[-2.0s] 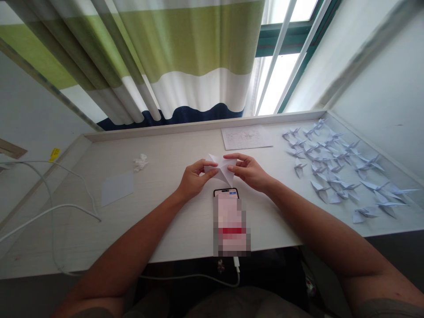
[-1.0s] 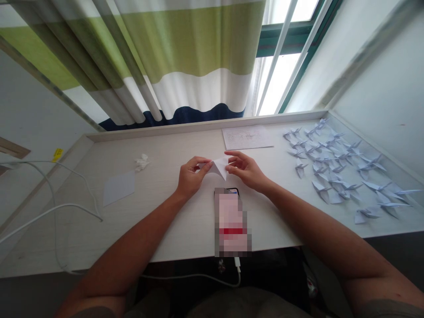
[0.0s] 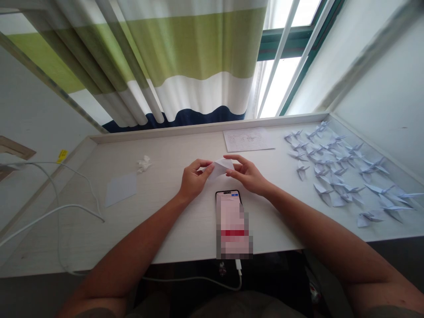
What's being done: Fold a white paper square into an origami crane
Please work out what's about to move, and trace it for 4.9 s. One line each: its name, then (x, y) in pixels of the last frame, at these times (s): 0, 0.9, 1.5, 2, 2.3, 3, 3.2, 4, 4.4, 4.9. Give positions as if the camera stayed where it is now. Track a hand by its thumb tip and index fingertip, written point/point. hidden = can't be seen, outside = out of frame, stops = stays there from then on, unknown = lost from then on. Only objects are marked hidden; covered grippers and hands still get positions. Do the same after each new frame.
left hand: (214, 166)/(213, 165) (217, 169)/(217, 169) stops
right hand: (226, 171)/(222, 159) (228, 169)/(225, 163) (228, 170)/(226, 163) (227, 172)/(225, 163) (229, 168)/(226, 164) (227, 172)/(225, 165) (229, 167)/(225, 159) (225, 171)/(224, 167) (229, 170)/(229, 161) (228, 169)/(228, 159)

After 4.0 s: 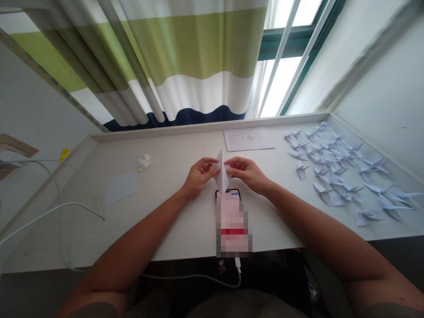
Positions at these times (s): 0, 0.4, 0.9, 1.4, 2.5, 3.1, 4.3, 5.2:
right hand: (225, 170)/(224, 166) (228, 169)/(229, 160) (228, 168)/(228, 158) (229, 166)/(227, 160) (228, 168)/(226, 155) (227, 170)/(225, 162) (230, 167)/(230, 147) (230, 166)/(230, 149)

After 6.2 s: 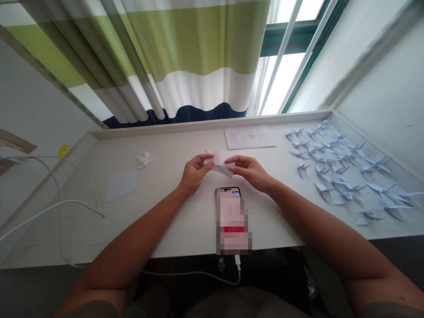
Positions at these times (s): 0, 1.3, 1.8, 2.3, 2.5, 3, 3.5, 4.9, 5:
right hand: (228, 168)/(225, 164) (228, 167)/(225, 161) (229, 167)/(227, 156) (230, 165)/(229, 156) (229, 167)/(227, 160) (230, 164)/(229, 158) (229, 165)/(228, 158) (231, 160)/(230, 158) (231, 160)/(230, 158)

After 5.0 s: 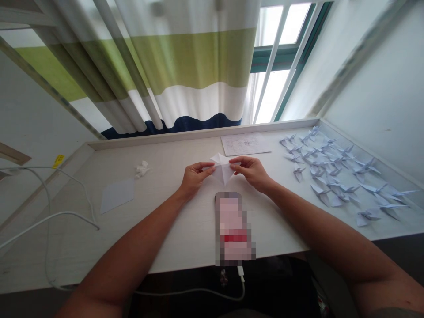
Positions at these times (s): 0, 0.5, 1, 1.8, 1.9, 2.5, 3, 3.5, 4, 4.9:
left hand: (218, 169)/(214, 164) (217, 169)/(213, 162) (219, 173)/(213, 155) (218, 169)/(213, 162) (218, 169)/(214, 163) (220, 171)/(218, 163) (218, 170)/(215, 164) (218, 171)/(212, 159) (223, 175)/(218, 159) (224, 177)/(221, 171)
right hand: (229, 165)/(228, 164) (229, 166)/(228, 164) (231, 164)/(231, 157) (224, 171)/(223, 159) (223, 174)/(222, 159) (229, 168)/(227, 157) (229, 166)/(229, 158) (228, 169)/(227, 163) (229, 168)/(228, 162) (225, 174)/(224, 170)

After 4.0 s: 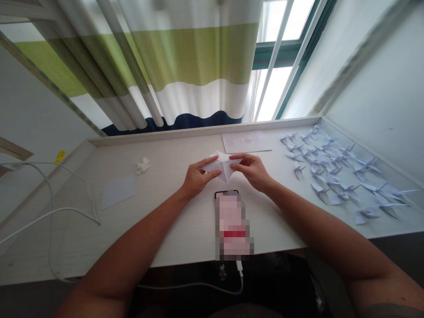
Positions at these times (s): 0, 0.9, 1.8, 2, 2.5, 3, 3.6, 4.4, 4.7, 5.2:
partly folded white origami paper: (221, 165) (223, 170) (220, 168) (220, 169) (221, 171) (222, 174) (222, 174) (222, 173) stops
left hand: (224, 172)/(219, 157) (224, 174)/(222, 168) (224, 170)/(220, 164) (225, 170)/(221, 168) (221, 169)/(220, 167) (219, 173)/(221, 173) (220, 175)/(222, 173) (220, 179)/(221, 167) (220, 178)/(220, 169) (217, 174)/(216, 163)
right hand: (229, 166)/(229, 159) (226, 172)/(225, 168) (223, 170)/(222, 169) (223, 169)/(222, 171) (224, 168)/(222, 170) (224, 173)/(222, 174) (225, 175)/(220, 173) (224, 179)/(218, 168) (225, 178)/(221, 165) (227, 173)/(223, 165)

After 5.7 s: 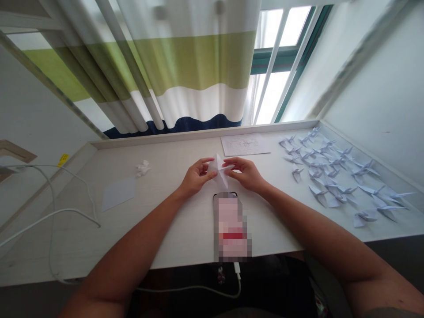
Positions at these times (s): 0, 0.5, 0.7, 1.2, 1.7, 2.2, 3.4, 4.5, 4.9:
left hand: (218, 173)/(215, 159) (214, 167)/(212, 161) (217, 172)/(215, 160) (221, 174)/(218, 169) (221, 173)/(217, 169) (222, 172)/(219, 170) (220, 173)/(222, 174) (221, 171)/(221, 169) (220, 170)/(220, 168)
right hand: (224, 172)/(223, 163) (227, 166)/(228, 159) (227, 167)/(228, 160) (222, 177)/(218, 170) (223, 173)/(220, 167) (222, 172)/(219, 172) (220, 174)/(220, 178) (223, 169)/(229, 153) (225, 165)/(227, 157)

